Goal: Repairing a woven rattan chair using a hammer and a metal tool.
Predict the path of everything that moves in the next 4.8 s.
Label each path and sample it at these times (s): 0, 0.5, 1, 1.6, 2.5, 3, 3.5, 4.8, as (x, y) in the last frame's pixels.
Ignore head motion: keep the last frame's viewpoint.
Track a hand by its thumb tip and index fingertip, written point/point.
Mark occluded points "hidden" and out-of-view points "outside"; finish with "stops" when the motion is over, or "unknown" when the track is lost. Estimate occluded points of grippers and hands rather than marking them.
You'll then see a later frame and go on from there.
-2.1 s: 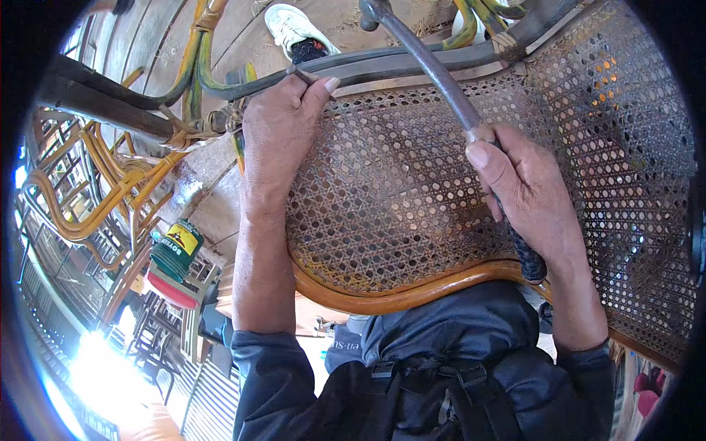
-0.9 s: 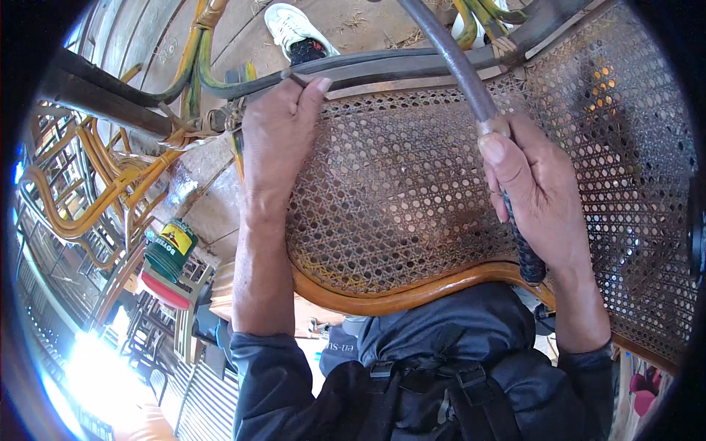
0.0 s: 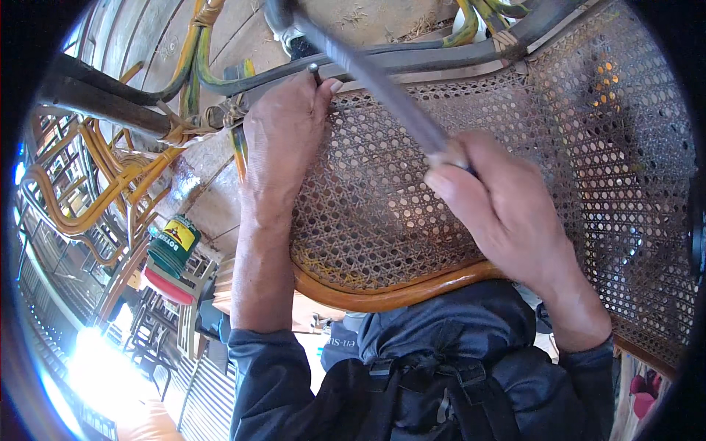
woven rattan chair: (485, 116) (485, 116) (485, 116) (542, 158) (631, 284) (573, 337) (435, 243) (410, 96)
hammer with black grip: (414, 121) (492, 98) (468, 103) (554, 140) hidden hidden (604, 257) (544, 188)
thin metal punch tool: (317, 76) (262, 76) (281, 88) (272, 102) (249, 238) (98, 166) (62, 266) outside
left hand: (336, 83)/(313, 94) (285, 67)/(286, 91) (303, 88)/(292, 97) (294, 109)/(288, 115) (244, 239)/(262, 209) (91, 158)/(103, 140) (46, 274)/(54, 250) (507, 1)/(500, 12)
right hand: (438, 177)/(449, 168) (486, 123)/(477, 140) (478, 128)/(478, 140) (514, 265)/(550, 227) unknown

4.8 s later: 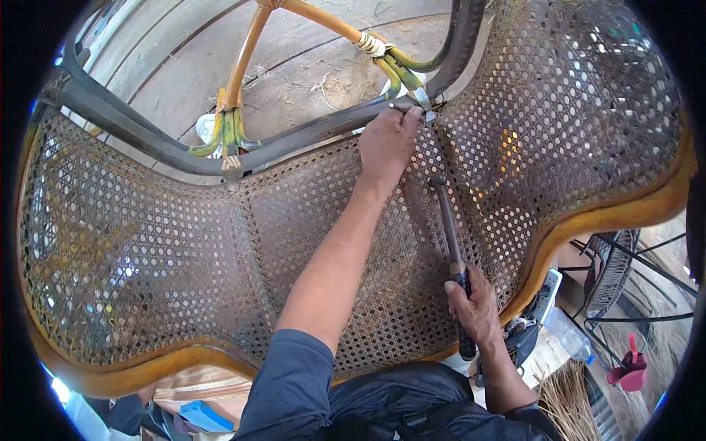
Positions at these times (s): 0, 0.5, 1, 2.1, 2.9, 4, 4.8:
woven rattan chair: (325, 204) (325, 204) (325, 204) (343, 207) (338, 220) (344, 208) (327, 194)
hammer with black grip: (456, 259) (521, 294) (532, 294) (498, 300) (506, 298) (501, 294) (535, 298)
thin metal punch tool: (404, 109) (305, 280) (340, 351) (368, 350) (378, 343) (364, 270) (358, 246)
left hand: (414, 109)/(409, 119) (312, 279)/(323, 279) (347, 354)/(346, 347) (377, 353)/(369, 348) (385, 350)/(379, 345) (378, 277)/(369, 276) (376, 253)/(373, 255)
right hand: (449, 286)/(456, 268) (504, 317)/(506, 308) (529, 294)/(521, 293) (505, 290)/(498, 275) (504, 292)/(501, 278) (502, 290)/(496, 279) (521, 299)/(519, 296)

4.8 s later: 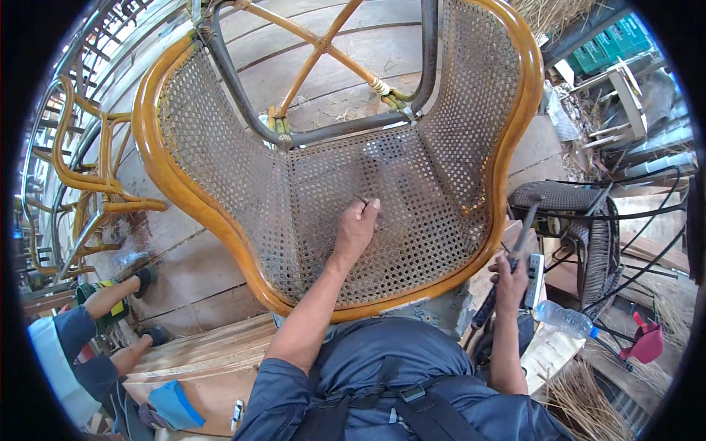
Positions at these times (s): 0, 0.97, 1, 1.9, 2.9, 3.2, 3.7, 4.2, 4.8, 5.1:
woven rattan chair: (353, 171) (353, 171) (353, 171) (353, 171) (353, 171) (353, 171) (353, 171) (359, 182) (358, 185) (352, 167)
hammer with black grip: (514, 256) (447, 215) (448, 216) (448, 219) (448, 215) (448, 213) (410, 248) (403, 252) stops
thin metal punch tool: (363, 201) (392, 119) (391, 116) (413, 133) (360, 97) (361, 97) (384, 134) (430, 189) (427, 188) (369, 151)
left hand: (375, 203)/(373, 213) (398, 118)/(400, 124) (399, 116)/(400, 122) (396, 130)/(399, 129) (367, 103)/(367, 106) (368, 101)/(366, 108) (386, 133)/(389, 141) (424, 195)/(419, 196) (425, 191)/(419, 193) (377, 146)/(388, 154)
right hand: (501, 256)/(500, 258) (437, 221)/(441, 227) (437, 221)/(441, 226) (438, 222)/(441, 227) (437, 221)/(440, 224) (437, 219)/(440, 224) (432, 244)/(433, 230) (416, 95)/(413, 91) (421, 103)/(422, 103) (406, 161)/(411, 157)

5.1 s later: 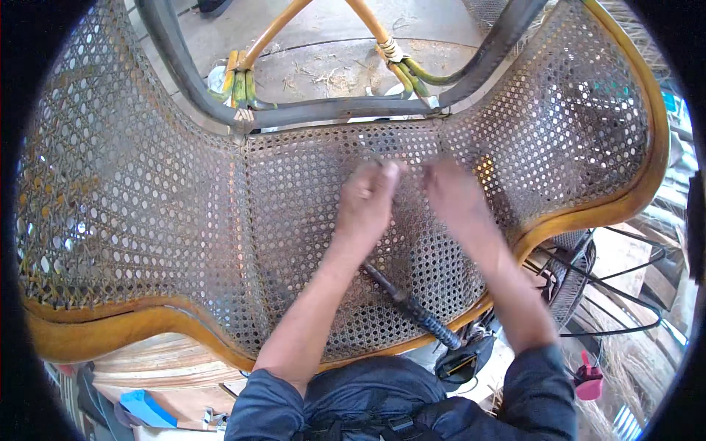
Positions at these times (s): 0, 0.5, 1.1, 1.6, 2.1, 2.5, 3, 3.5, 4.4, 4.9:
hammer with black grip: (397, 295) (439, 299) (551, 214) (496, 191) (515, 186) (507, 185) (496, 182) (481, 175) (493, 182) (481, 188)
thin metal punch tool: (383, 163) (390, 86) (438, 107) (450, 113) (426, 95) (425, 101) (432, 107) (438, 109) (425, 105) (432, 109)
left hand: (400, 164)/(407, 170) (404, 84)/(400, 93) (449, 115)/(440, 114) (452, 121)/(442, 117) (446, 111)/(434, 113) (439, 109)/(427, 112) (442, 114)/(429, 113) (443, 115)/(433, 113) (432, 115)/(422, 115) (437, 117)/(425, 117)
right hand: (426, 181)/(433, 174) (443, 330)/(445, 322) (509, 258)/(517, 238) (494, 224)/(499, 214) (505, 212)/(509, 207) (503, 210)/(503, 210) (494, 209)/(495, 209) (484, 198)/(489, 199) (496, 213)/(498, 204) (484, 208)/(489, 208)

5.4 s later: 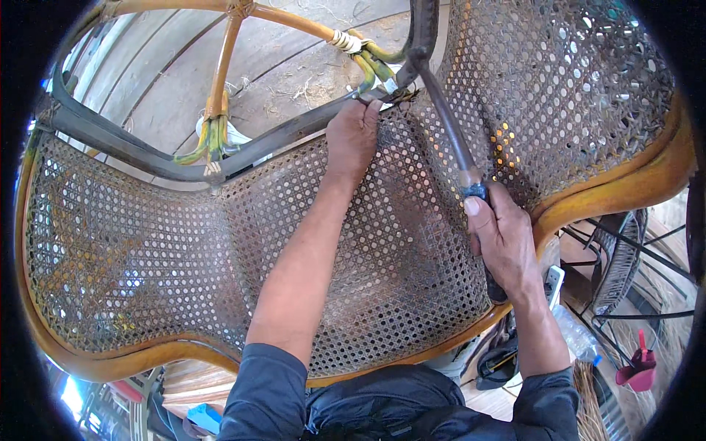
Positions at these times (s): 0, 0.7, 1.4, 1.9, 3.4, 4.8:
hammer with black grip: (468, 171) (440, 173) (463, 177) (445, 175) (437, 167) (439, 177)
thin metal punch tool: (366, 103) (378, 103) (352, 105) (362, 105) (357, 105) (347, 109)
left hand: (376, 103)/(368, 103) (390, 107)/(381, 107) (368, 106)/(362, 107) (376, 108)/(369, 111) (369, 109)/(363, 113) (360, 113)/(354, 115)
right hand: (469, 199)/(474, 200) (442, 204)/(459, 197) (463, 204)/(470, 207) (446, 208)/(458, 204) (441, 206)/(458, 207) (438, 212)/(450, 209)

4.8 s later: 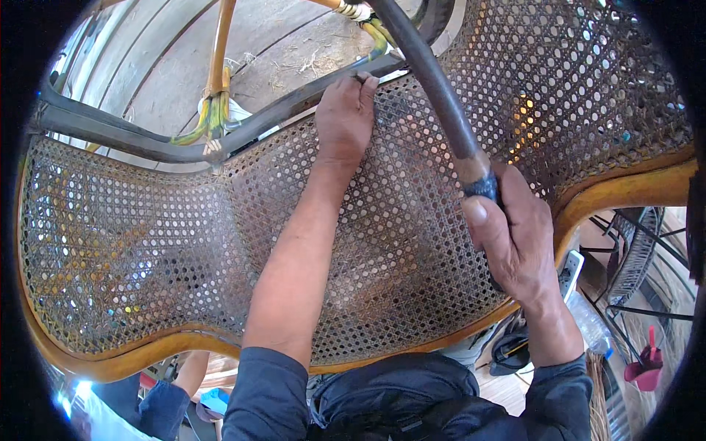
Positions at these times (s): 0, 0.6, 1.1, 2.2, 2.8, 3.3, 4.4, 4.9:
hammer with black grip: (466, 152) (463, 155) (441, 154) (470, 148) (443, 148) (445, 152) (435, 149) (421, 150)
thin metal punch tool: (359, 78) (339, 83) (355, 80) (329, 84) (344, 82) (318, 87) (308, 91) (322, 92)
left hand: (373, 83)/(366, 85) (353, 83)/(348, 88) (366, 87)/(358, 88) (348, 84)/(341, 98) (356, 85)/(348, 93) (338, 88)/(331, 100) (329, 91)/(324, 100) (337, 94)/(332, 99)
right hand: (466, 191)/(477, 188) (464, 184)/(473, 188) (444, 195)/(461, 190) (458, 188)/(469, 172) (428, 189)/(452, 173) (441, 183)/(462, 178) (428, 181)/(448, 173) (413, 193)/(444, 184)

